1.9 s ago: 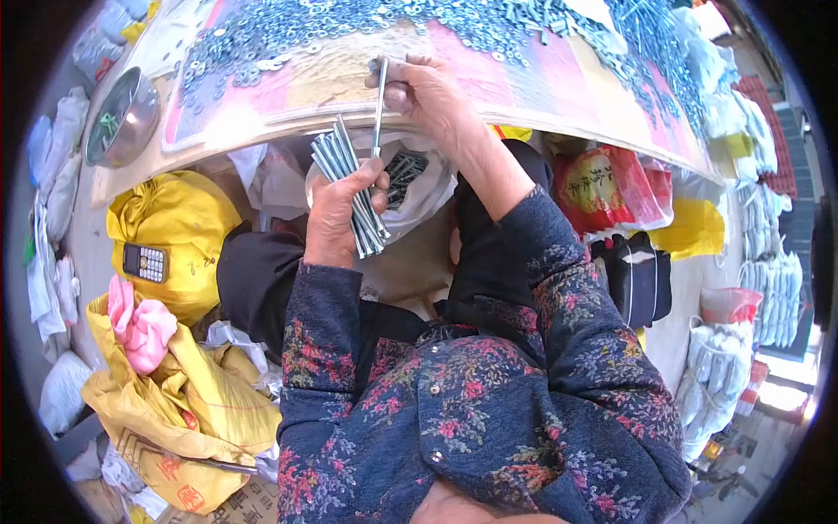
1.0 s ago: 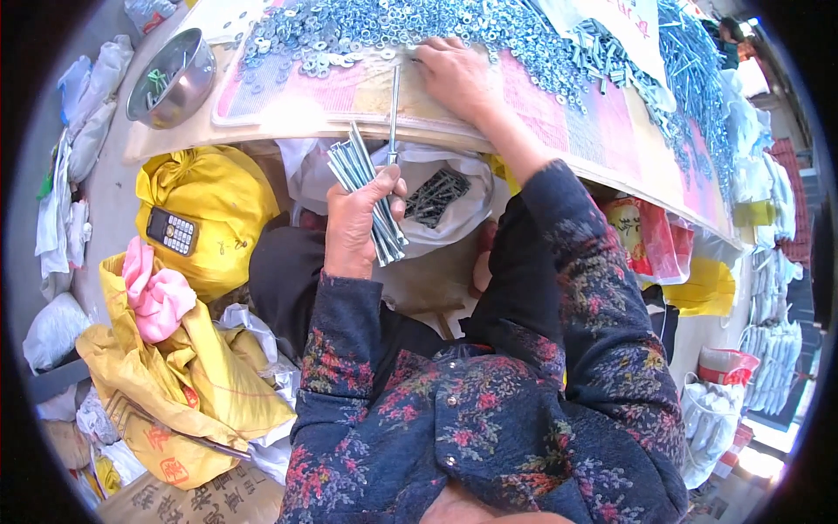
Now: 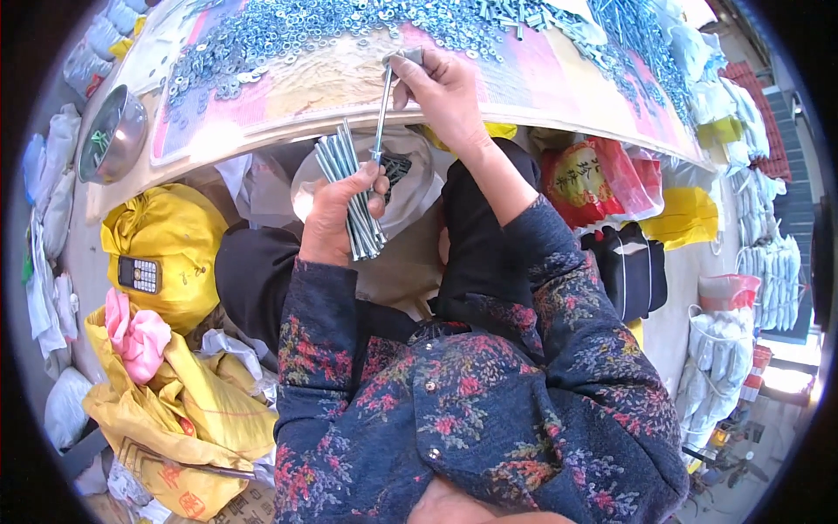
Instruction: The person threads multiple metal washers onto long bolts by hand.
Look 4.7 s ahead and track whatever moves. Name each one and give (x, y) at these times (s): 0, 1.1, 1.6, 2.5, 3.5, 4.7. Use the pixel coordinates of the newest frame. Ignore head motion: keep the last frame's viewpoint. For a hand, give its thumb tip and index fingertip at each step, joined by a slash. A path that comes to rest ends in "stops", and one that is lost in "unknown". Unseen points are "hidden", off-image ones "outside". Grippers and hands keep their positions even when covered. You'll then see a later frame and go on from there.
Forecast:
bundle of long bolts: (350, 191) (368, 188) (324, 190) (311, 193) (269, 207) (397, 186)
long metal bolt: (382, 115) (413, 110) (347, 104) (308, 105) (353, 139) hidden
left hand: (371, 164)/(376, 167) (390, 164)/(397, 165) (342, 159)/(346, 158) (313, 164)/(327, 144) (289, 183)/(289, 179) (425, 177)/(421, 173)
right hand: (395, 64)/(391, 78) (439, 62)/(434, 67) (350, 125)/(346, 122) (331, 137)/(326, 113) (349, 154)/(359, 141) (518, 30)/(528, 33)

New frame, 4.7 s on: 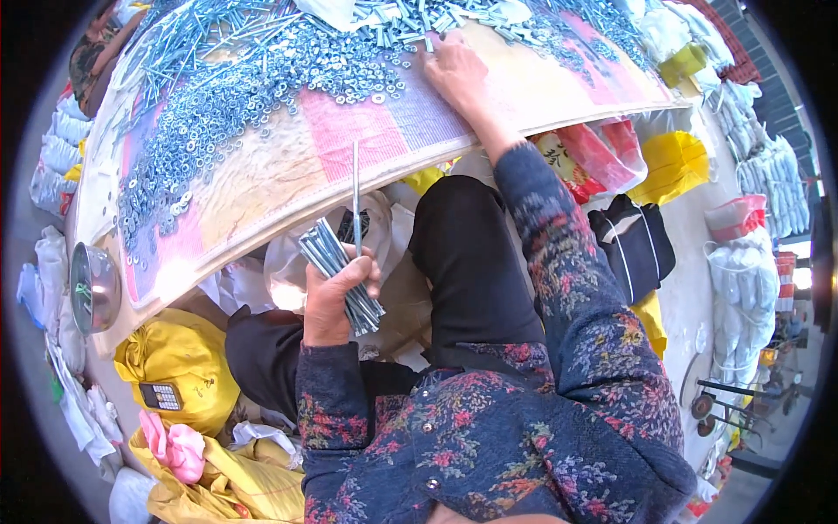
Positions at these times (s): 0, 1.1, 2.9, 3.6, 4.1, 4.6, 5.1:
bundle of long bolts: (342, 276) (327, 287) (335, 277) (324, 276) (342, 269) (340, 278) (332, 273)
long metal bolt: (356, 199) (340, 207) (343, 198) (321, 193) (356, 192) (347, 196) (343, 195)
short metal sleeve: hidden (353, 129) (347, 239) (331, 234) (357, 232) (353, 242) (344, 236)
left hand: (365, 260)/(363, 253) (350, 263)/(346, 264) (355, 254)/(350, 251) (338, 245)/(337, 241) (365, 243)/(360, 245) (360, 255)/(355, 251) (350, 248)/(347, 244)
right hand: (424, 44)/(438, 42) (345, 113)/(357, 117) (347, 136)/(357, 151) (374, 184)/(358, 168) (376, 113)/(383, 122) (349, 134)/(351, 147) (353, 151)/(346, 143)

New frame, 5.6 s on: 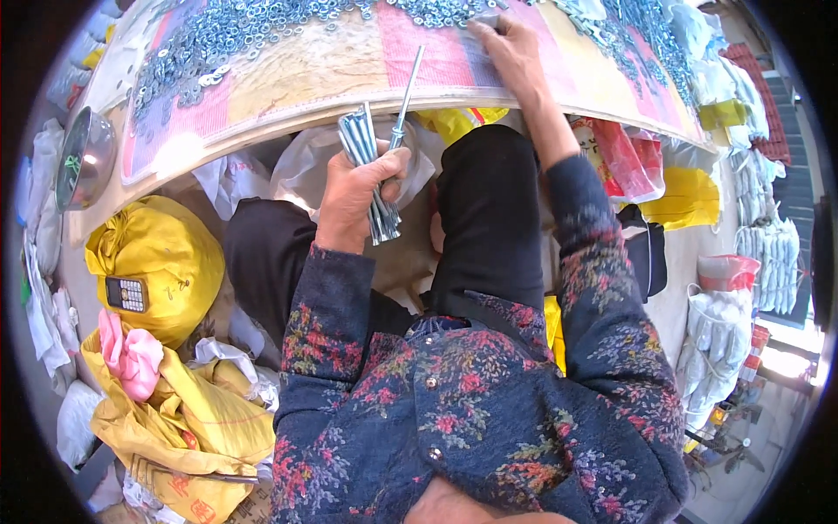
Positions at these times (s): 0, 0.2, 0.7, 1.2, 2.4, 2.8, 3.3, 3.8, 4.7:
bundle of long bolts: (369, 176) (367, 183) (318, 191) (259, 158) (299, 190) (296, 197) (289, 196) (285, 196) (244, 183)
long metal bolt: (407, 97) (408, 100) (333, 99) (279, 101) (284, 101) (283, 106) (293, 101) (266, 113) (252, 131)
short metal sleeve: (395, 140) (394, 147) (334, 147) (294, 144) (301, 143) (298, 149) (300, 156) (284, 151) (270, 167)
left hand: (401, 155)/(395, 154) (397, 163)/(391, 157) (343, 162)/(339, 159) (302, 159)/(301, 152) (307, 155)/(308, 147) (316, 163)/(312, 153) (309, 163)/(305, 156) (308, 165)/(302, 157) (283, 185)/(278, 178)
right hand: (464, 29)/(469, 31) (437, 52)/(428, 51) (338, 121)/(344, 118) (266, 234)/(246, 199) (295, 196)/(286, 180) (311, 98)/(323, 93) (310, 128)/(316, 121) (270, 353)/(262, 341) (265, 270)/(249, 237)

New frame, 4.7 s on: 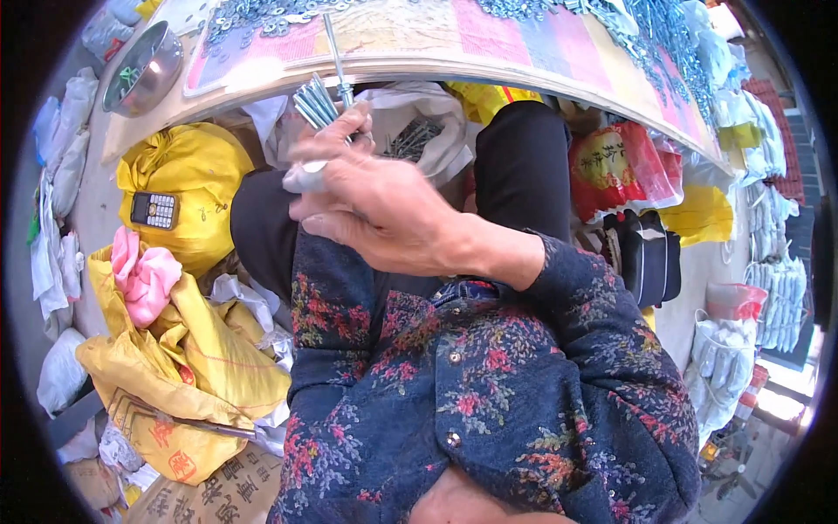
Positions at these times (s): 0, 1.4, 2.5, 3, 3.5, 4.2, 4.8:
bundle of long bolts: (318, 107) (430, 155) (425, 121) (390, 128) (321, 146) (348, 137) (385, 127)
long metal bolt: hidden (468, 108) (467, 64) (424, 62) (325, 61) (350, 59) (411, 53)
short metal sleeve: hidden hidden (521, 13) (430, 39) (401, 60) (358, 95) (407, 90)
left hand: (357, 116)/(351, 111) (446, 130)/(452, 132) (456, 103)/(451, 107) (415, 97)/(415, 101) (338, 111)/(337, 109) (362, 101)/(365, 97) (410, 99)/(407, 97)
right hand: (339, 169)/(332, 134) (495, 50)/(503, 59) (532, 5)/(526, 13) (427, 39)/(421, 36) (327, 75)/(339, 78) (442, 19)/(443, 16) (421, 19)/(419, 24)

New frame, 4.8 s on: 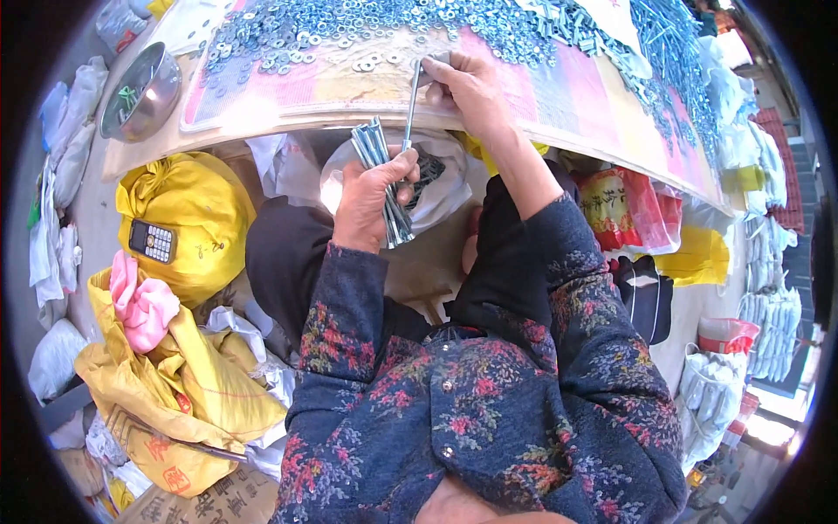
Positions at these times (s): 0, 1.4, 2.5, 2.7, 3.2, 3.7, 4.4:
bundle of long bolts: (381, 183) (419, 191) (412, 189) (420, 187) (417, 195) (400, 187) (345, 184)
long metal bolt: (412, 105) (458, 116) (448, 119) (462, 121) (465, 131) (445, 142) (342, 104)
short metal sleeve: (406, 145) (447, 156) (437, 154) (448, 156) (448, 165) (431, 170) hidden
left hand: (408, 156)/(406, 152) (447, 167)/(445, 166) (442, 169)/(436, 166) (451, 169)/(446, 166) (451, 176)/(445, 174) (427, 183)/(424, 177) (374, 172)/(372, 157)
right hand: (426, 62)/(424, 67) (483, 77)/(473, 78) (524, 63)/(536, 62) (525, 62)/(528, 69) (465, 114)/(463, 109) (493, 98)/(419, 90) (353, 224)/(343, 196)

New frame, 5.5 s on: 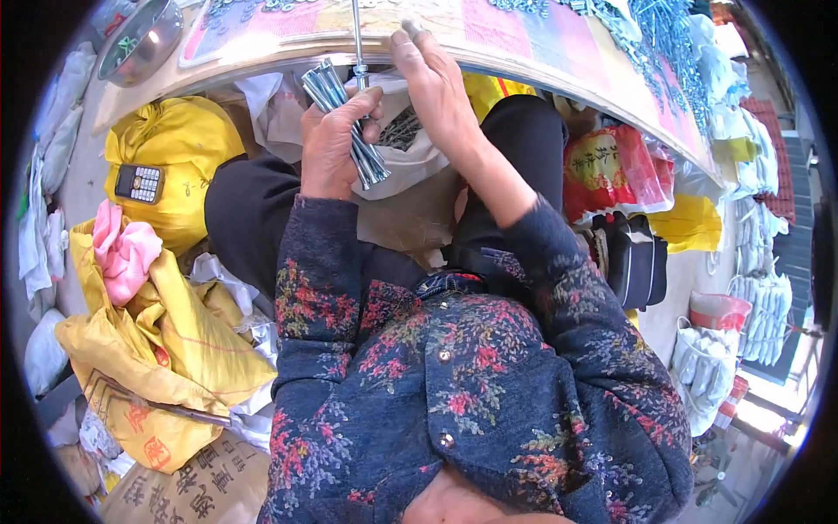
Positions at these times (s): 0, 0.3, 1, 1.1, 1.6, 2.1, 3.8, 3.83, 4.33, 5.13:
bundle of long bolts: (346, 124) (337, 131) (365, 140) (375, 138) (423, 135) (435, 120) (384, 131) (384, 130) (356, 123) (371, 106)
long metal bolt: hidden hidden hidden hidden (457, 79) (476, 75) (432, 70) (429, 71) (384, 46) (394, 32)
short metal sleeve: hidden hidden hidden hidden hidden hidden (446, 43) (437, 51) (419, 58) (391, 69)
left hand: (361, 93)/(361, 86) (360, 100)/(358, 97) (400, 120)/(403, 112) (409, 118)/(415, 110) (447, 118)/(444, 120) (464, 112)/(460, 114) (417, 111)/(412, 116) (417, 110)/(413, 115) (371, 80)/(381, 83) (401, 75)/(400, 75)
right hand: (358, 128)/(349, 98) (365, 64)/(352, 67) (383, 77)/(379, 87) (392, 69)/(380, 85) (480, 26)/(475, 45) (551, 5)/(553, 5) (442, 32)/(430, 14) (437, 41)/(422, 19) (389, 35)/(395, 62) (395, 1)/(404, 3)

